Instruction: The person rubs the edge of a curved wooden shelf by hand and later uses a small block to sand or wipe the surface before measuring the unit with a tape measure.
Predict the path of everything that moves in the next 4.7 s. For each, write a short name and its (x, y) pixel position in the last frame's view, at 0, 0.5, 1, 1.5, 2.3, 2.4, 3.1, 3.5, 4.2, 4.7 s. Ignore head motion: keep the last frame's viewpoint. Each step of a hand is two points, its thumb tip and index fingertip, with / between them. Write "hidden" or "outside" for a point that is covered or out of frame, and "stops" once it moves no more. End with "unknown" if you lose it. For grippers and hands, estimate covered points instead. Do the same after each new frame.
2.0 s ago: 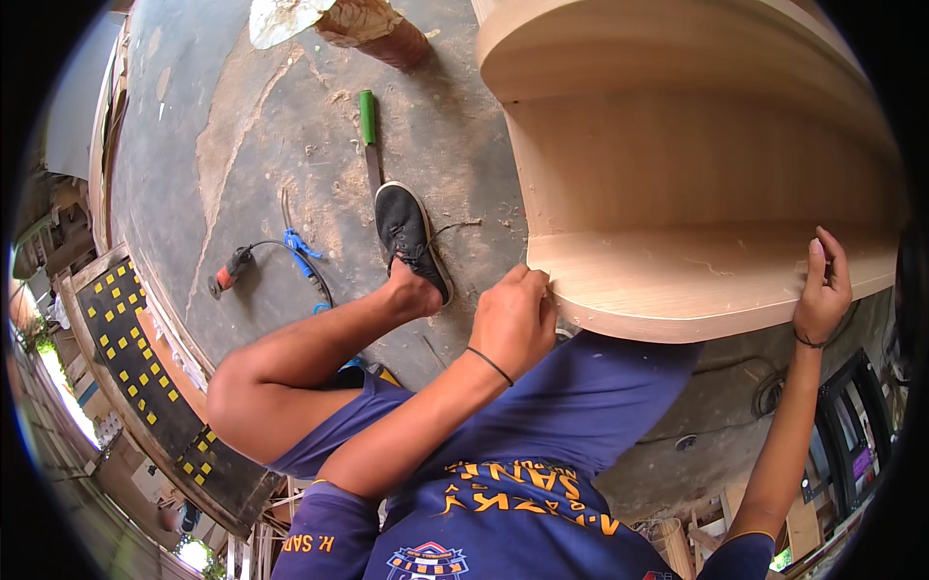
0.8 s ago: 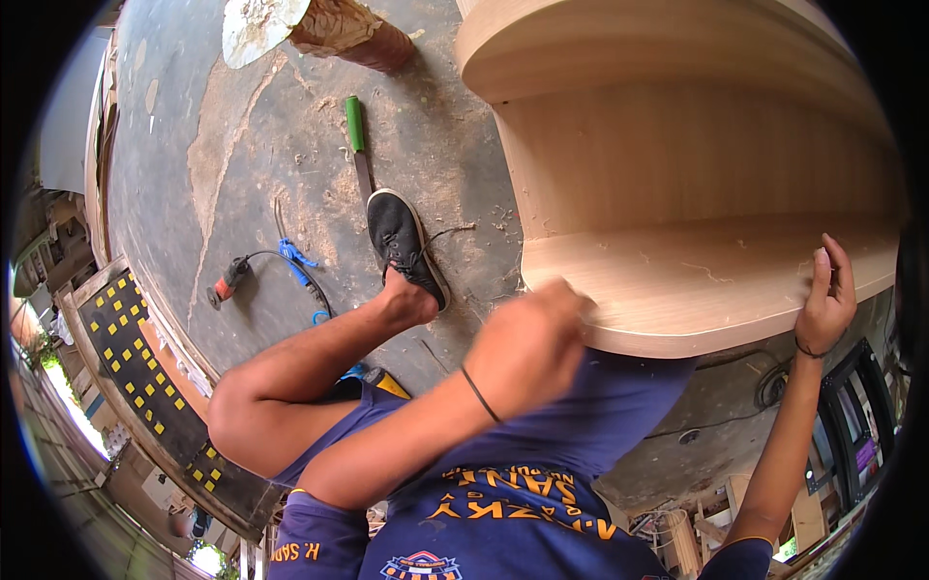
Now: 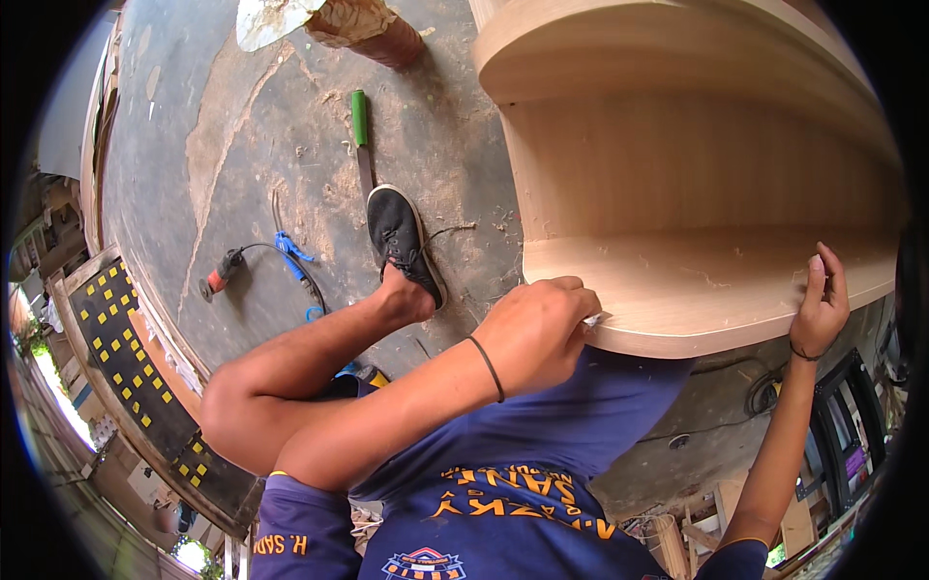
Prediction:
small metal scraper blade: (597, 319) (557, 294) (572, 297) (559, 343) (513, 286) (514, 286) (524, 285) (511, 247) (528, 242) hidden
left hand: (563, 317)/(575, 304) (547, 315)/(554, 305) (556, 318)/(570, 300) (545, 350)/(549, 340) (514, 289)/(521, 269) (514, 288)/(521, 270) (521, 290)/(528, 269) (508, 252)/(514, 244) (522, 248)/(524, 239) (518, 259)/(522, 254)

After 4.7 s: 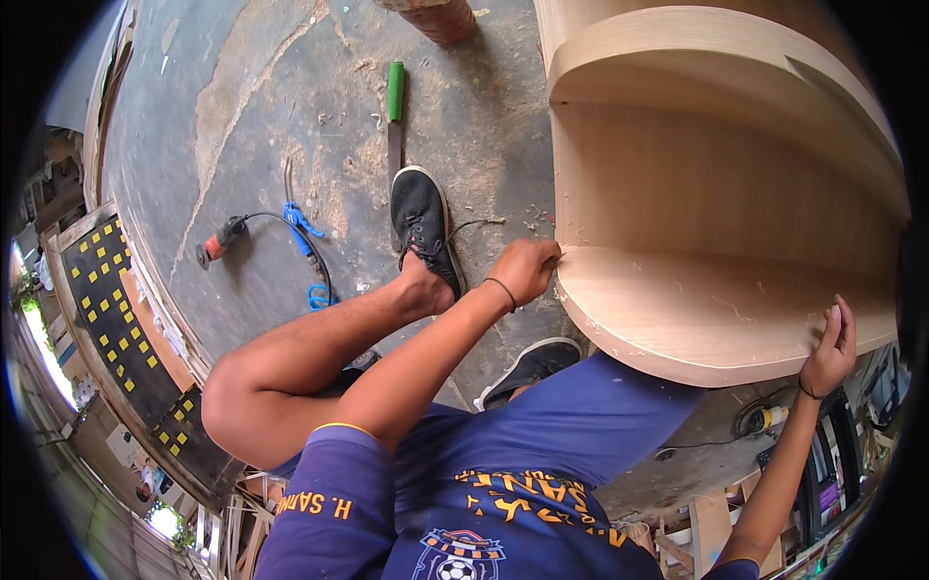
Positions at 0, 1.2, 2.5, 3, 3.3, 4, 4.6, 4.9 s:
small metal scraper blade: hidden hidden hidden (610, 299) (590, 289) (645, 348) (641, 368) (640, 378)
left hand: (550, 262)/(554, 256) (567, 318)/(575, 302) (576, 325)/(596, 314) (593, 312)/(608, 296) (599, 303)/(593, 295) (646, 357)/(645, 346) (677, 368)/(675, 357) (662, 378)/(658, 361)
right hand: (835, 312)/(835, 298) (833, 309)/(835, 296) (832, 308)/(835, 295) (832, 305)/(836, 292) (831, 302)/(835, 291) (828, 299)/(830, 287) (814, 295)/(821, 287) (804, 307)/(811, 297)

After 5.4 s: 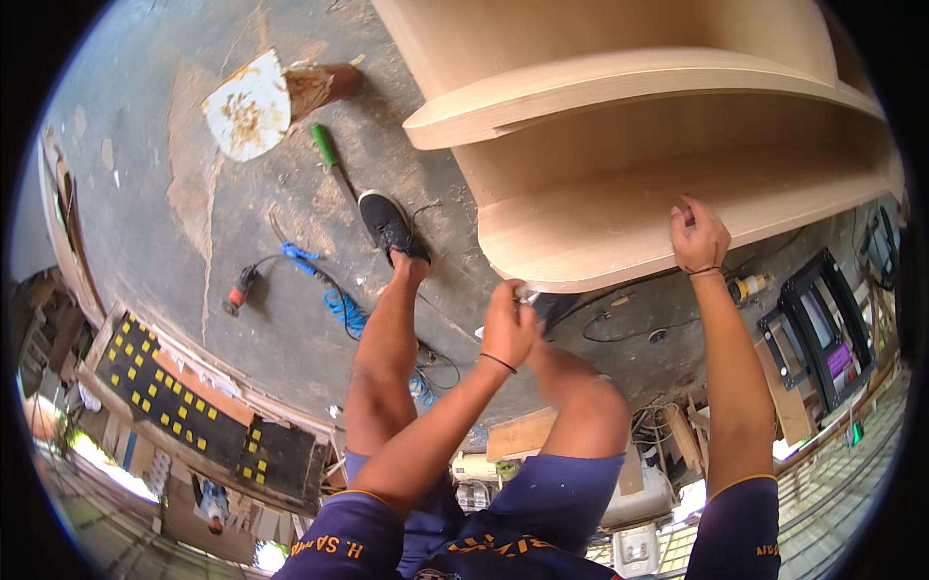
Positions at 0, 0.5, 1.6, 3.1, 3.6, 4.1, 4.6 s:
small metal scraper blade: (523, 296) (480, 264) (560, 288) (566, 280) (533, 277) (500, 275) (550, 274)
left hand: (523, 300)/(519, 287) (482, 271)/(478, 265) (550, 299)/(557, 281) (558, 295)/(558, 279) (535, 282)/(537, 271) (495, 285)/(497, 276) (540, 291)/(540, 281)
right hand: (678, 210)/(683, 198) (690, 199)/(693, 190) (723, 192)/(724, 182) stops

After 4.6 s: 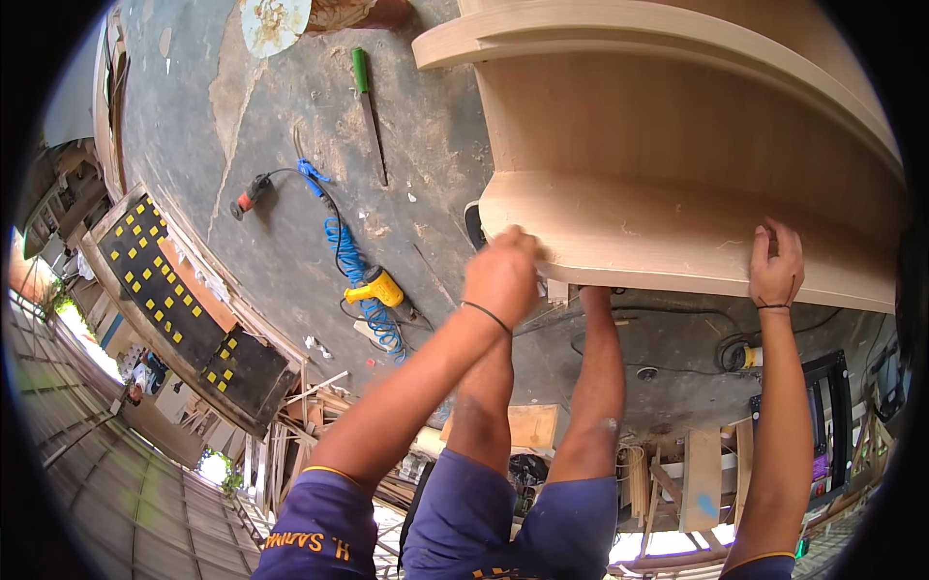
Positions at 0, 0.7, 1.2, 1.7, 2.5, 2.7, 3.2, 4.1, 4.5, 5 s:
small metal scraper blade: (543, 254) (512, 246) (548, 255) (527, 249) (496, 224) (530, 250) (496, 236) (502, 235) (492, 234) (522, 254)
left hand: (525, 269)/(530, 258) (502, 266)/(506, 252) (533, 270)/(537, 256) (514, 264)/(521, 252) (482, 233)/(490, 226) (503, 250)/(515, 241) (485, 248)/(492, 239) (490, 244)/(499, 234) (481, 241)/(490, 233) (507, 272)/(518, 257)

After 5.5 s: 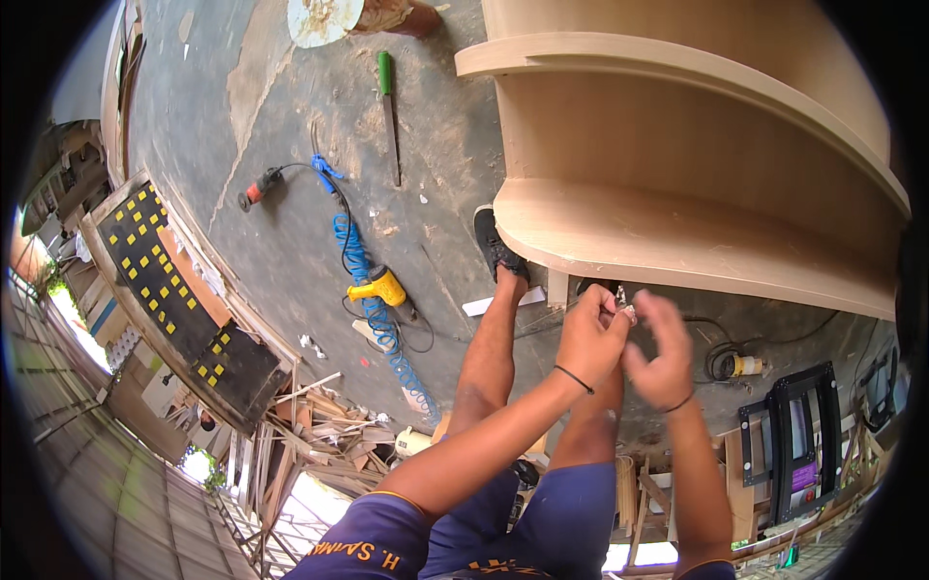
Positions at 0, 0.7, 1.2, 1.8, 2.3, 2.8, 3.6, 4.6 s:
small metal scraper blade: (623, 309) (688, 346) (732, 331) (554, 239) (541, 240) (535, 235) (524, 225) (618, 236)
left hand: (624, 310)/(610, 315) (583, 280)/(593, 258) (531, 260)/(536, 242) (500, 277)/(506, 257) (474, 306)/(478, 295) (476, 303)/(479, 295) (467, 282)/(469, 257) (500, 250)/(513, 222)
right hand: (636, 335)/(643, 297) (693, 342)/(691, 316) (721, 318)/(725, 305) (553, 268)/(557, 244) (541, 265)/(546, 238) (514, 262)/(525, 246) (522, 249)/(525, 230) (610, 258)/(615, 236)

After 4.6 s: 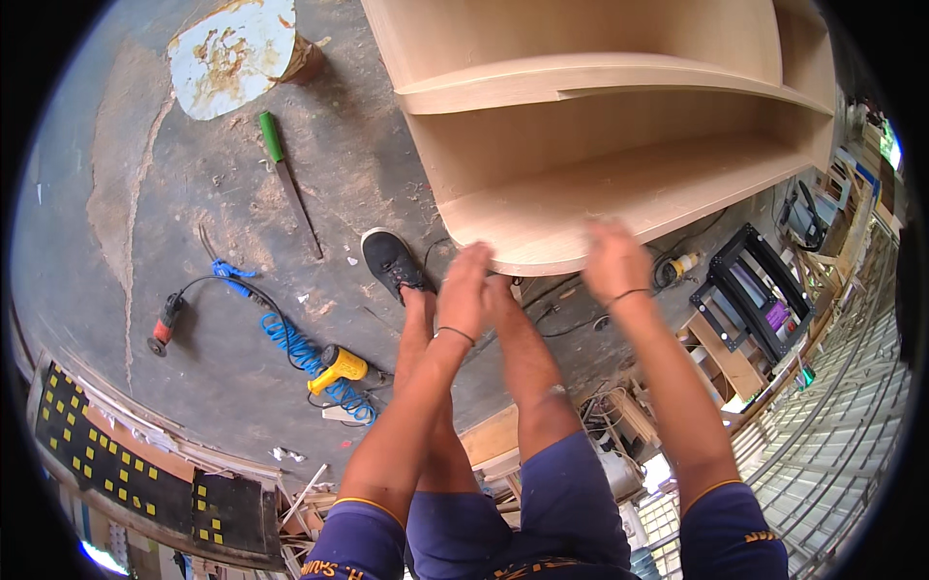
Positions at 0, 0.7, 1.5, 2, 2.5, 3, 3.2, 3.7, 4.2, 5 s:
small metal scraper blade: (592, 223) (547, 235) (442, 209) (512, 252) (589, 304) (659, 356) (640, 386) (601, 450) hidden hidden
left hand: (483, 280)/(486, 249) (484, 339)/(470, 322) (486, 325)/(476, 304) (483, 325)/(474, 303) (497, 307)/(477, 280) (554, 279)/(556, 253) (500, 294)/(504, 258) (560, 313)/(554, 302) (335, 410)/(316, 381) (711, 295)/(695, 282)
right hand: (596, 245)/(588, 224) (571, 241)/(556, 232) (467, 209)/(456, 218) (501, 239)/(490, 243) (652, 262)/(634, 266) (669, 362)/(658, 357) (650, 392)/(640, 387) (601, 463)/(605, 448) (595, 427)/(599, 416) (641, 405)/(638, 399)

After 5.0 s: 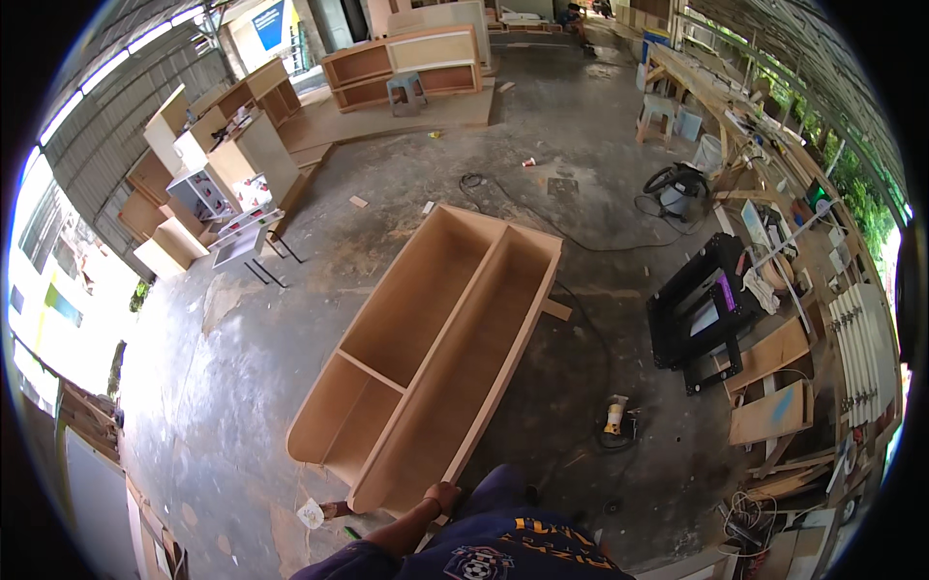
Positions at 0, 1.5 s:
left hand: (457, 491)/(455, 492) (542, 234)/(540, 237)
right hand: (594, 542)/(599, 539) (640, 243)/(640, 248)

